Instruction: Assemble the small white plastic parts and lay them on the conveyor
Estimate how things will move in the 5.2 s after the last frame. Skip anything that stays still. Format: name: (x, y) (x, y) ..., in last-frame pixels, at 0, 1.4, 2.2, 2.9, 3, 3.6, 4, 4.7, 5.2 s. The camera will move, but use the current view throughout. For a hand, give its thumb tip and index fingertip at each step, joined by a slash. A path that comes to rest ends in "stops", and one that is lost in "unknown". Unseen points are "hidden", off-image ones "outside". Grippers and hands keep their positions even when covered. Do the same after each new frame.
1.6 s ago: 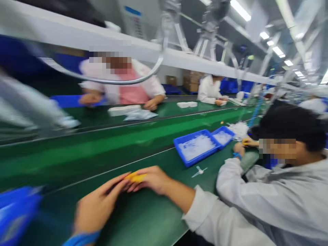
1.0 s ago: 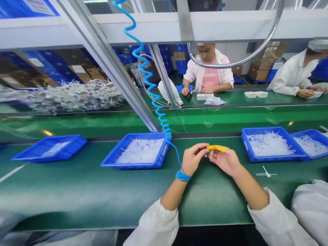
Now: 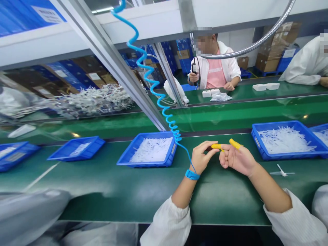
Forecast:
left hand: (218, 148)/(218, 144) (219, 146)/(217, 149) (223, 152)/(223, 150) (227, 166)/(228, 156) (227, 164)/(226, 155) (220, 149)/(219, 150) (220, 150)/(219, 152) (221, 151)/(220, 152) (226, 161)/(228, 154)
right hand: (228, 140)/(214, 150) (231, 138)/(211, 140) (233, 141)/(222, 154) (236, 145)/(226, 165) (235, 144)/(220, 160) (233, 141)/(210, 141) (234, 141)/(210, 141) (232, 142)/(210, 144) (232, 144)/(228, 163)

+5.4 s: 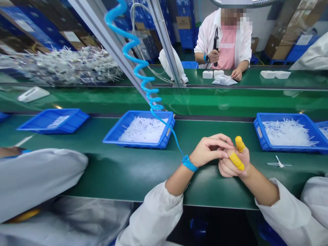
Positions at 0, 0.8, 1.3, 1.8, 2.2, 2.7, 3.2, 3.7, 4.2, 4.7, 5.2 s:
left hand: (230, 158)/(233, 151) (227, 157)/(233, 148) (227, 148)/(224, 142) (225, 140)/(220, 140) (225, 141)/(220, 143) (222, 139)/(218, 140) (222, 139)/(223, 136) (224, 141)/(226, 142) (224, 140)/(224, 137) (223, 138)/(226, 141) (156, 121)/(158, 119)
right hand: (237, 136)/(241, 168) (236, 136)/(237, 164) (234, 132)/(220, 140) (232, 130)/(210, 128) (233, 130)/(211, 126) (232, 130)/(209, 128) (235, 131)/(209, 133) (239, 133)/(225, 146) (237, 134)/(216, 135) (230, 134)/(220, 152) (207, 154)/(203, 154)

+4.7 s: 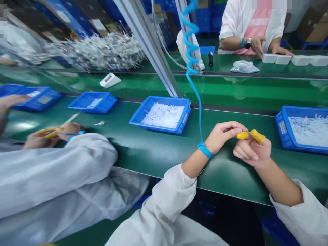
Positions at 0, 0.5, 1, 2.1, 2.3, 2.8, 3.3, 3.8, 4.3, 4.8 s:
white plastic connector with tubes: hidden hidden hidden (228, 153) (228, 153) (229, 150) (226, 132) stops
short translucent white tube: hidden hidden (174, 116) (225, 127) (229, 130) (236, 126) (231, 128) stops
left hand: (243, 130)/(245, 133) (174, 107)/(176, 105) (176, 118)/(177, 117) (226, 130)/(222, 127) (232, 136)/(228, 132) (228, 150)/(229, 148) (227, 135)/(225, 126) (228, 132)/(224, 127) stops
right hand: (250, 127)/(238, 144) (222, 145)/(217, 143) (220, 145)/(215, 145) (228, 132)/(223, 128) (231, 129)/(229, 129) (237, 125)/(238, 124) (233, 129)/(233, 127) (231, 131)/(231, 129) (234, 128)/(235, 126) (232, 130)/(234, 128)

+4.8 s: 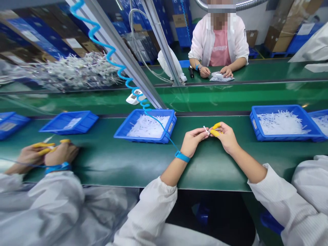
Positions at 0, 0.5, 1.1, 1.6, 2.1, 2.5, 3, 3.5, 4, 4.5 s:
white plastic connector with tubes: (208, 131) (208, 132) (208, 132) (208, 132) (208, 133) (205, 128) (281, 158) (274, 152) (279, 155) (279, 155)
left hand: (209, 133)/(208, 130) (210, 134)/(210, 132) (209, 134)/(210, 133) (209, 134)/(210, 132) (209, 134)/(210, 134) (206, 132)/(205, 128) (278, 160)/(282, 161) (271, 152)/(275, 145) (229, 135)/(232, 134) (205, 165)/(206, 164)
right hand: (210, 131)/(214, 129) (210, 131)/(216, 130) (209, 133)/(215, 131) (209, 133)/(212, 131) (209, 134)/(209, 134) (219, 121)/(214, 125) (210, 128)/(209, 130) (218, 123)/(215, 124) (220, 124)/(213, 126) (214, 130)/(209, 130)

